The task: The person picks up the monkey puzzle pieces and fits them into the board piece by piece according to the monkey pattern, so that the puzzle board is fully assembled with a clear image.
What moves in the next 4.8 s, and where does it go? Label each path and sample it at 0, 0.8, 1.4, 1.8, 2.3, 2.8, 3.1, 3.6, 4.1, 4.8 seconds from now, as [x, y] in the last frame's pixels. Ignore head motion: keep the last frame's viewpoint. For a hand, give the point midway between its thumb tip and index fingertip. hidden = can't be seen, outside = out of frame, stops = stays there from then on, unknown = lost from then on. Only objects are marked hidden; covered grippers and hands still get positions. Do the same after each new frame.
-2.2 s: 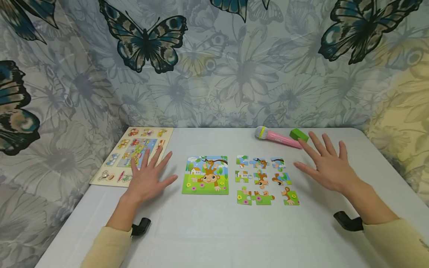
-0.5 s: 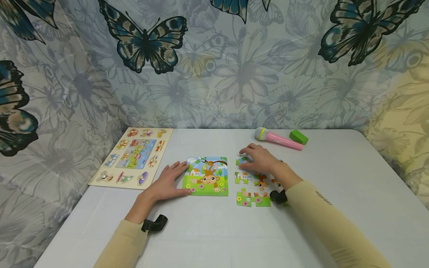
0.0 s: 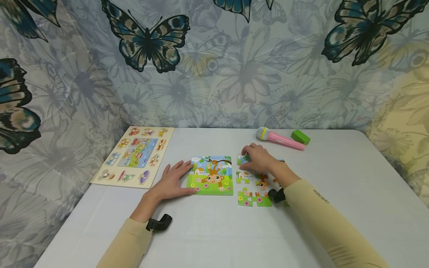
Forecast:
puzzle piece with white cloud: [243, 161] [242, 159] [222, 161] [208, 161] [200, 162] stops
right hand: [247, 162] [248, 155] [228, 156] [215, 156] [208, 158] [207, 160] [209, 163] [207, 166] [206, 166] [217, 158]

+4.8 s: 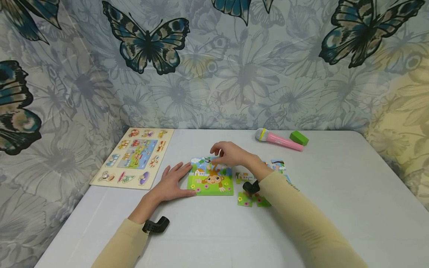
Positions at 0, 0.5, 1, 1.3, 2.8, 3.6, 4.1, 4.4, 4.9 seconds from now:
puzzle piece with monkey tail on branch: [260, 165] [260, 165] [260, 165] [260, 164] [260, 162] [227, 162] [215, 162] [211, 164] [210, 164]
right hand: [217, 158] [239, 156] [260, 158] [266, 163] [269, 159] [234, 159] [223, 159] [221, 159] [218, 161]

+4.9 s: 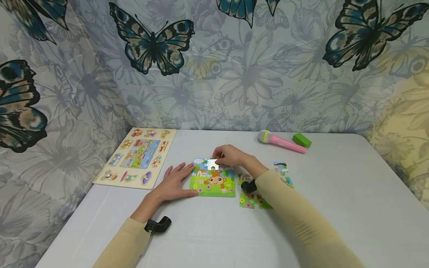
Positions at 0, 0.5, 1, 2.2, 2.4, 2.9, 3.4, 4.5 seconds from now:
right hand: [220, 162] [219, 167] [219, 169] [218, 169] [218, 169] [217, 169] [220, 166] [268, 161]

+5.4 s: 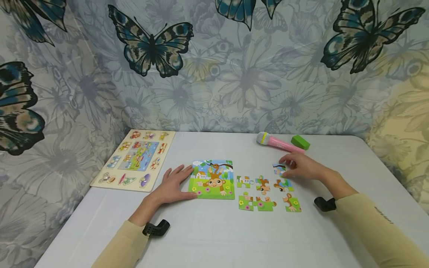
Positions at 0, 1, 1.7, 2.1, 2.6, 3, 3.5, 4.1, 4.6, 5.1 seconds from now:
puzzle piece with branch and sky: [280, 169] [281, 168] [253, 162] [236, 164] [225, 166] stops
right hand: [286, 171] [288, 167] [261, 159] [244, 159] [232, 162] [231, 164] [229, 167] [227, 169] [229, 167] [239, 165]

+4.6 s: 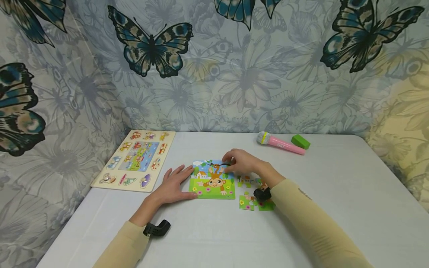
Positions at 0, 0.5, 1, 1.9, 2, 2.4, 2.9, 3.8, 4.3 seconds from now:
puzzle piece with white house: [245, 182] [245, 182] [245, 182] [245, 181] [245, 181] [245, 181] [244, 181] [226, 176] [211, 176]
right hand: [229, 167] [239, 164] [250, 174] [251, 183] [251, 182] [252, 182] [252, 179] [235, 172] [219, 171]

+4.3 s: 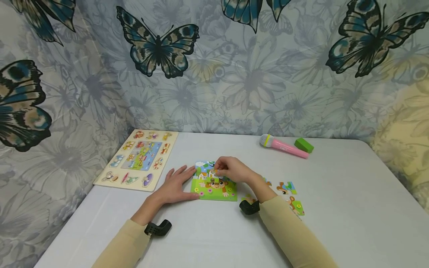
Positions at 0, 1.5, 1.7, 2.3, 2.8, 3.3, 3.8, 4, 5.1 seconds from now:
puzzle piece with white house: [213, 177] [202, 179] stops
right hand: [221, 172] [211, 175] [211, 178] [210, 180] [210, 180] [210, 180] [214, 172] [218, 172] [254, 179]

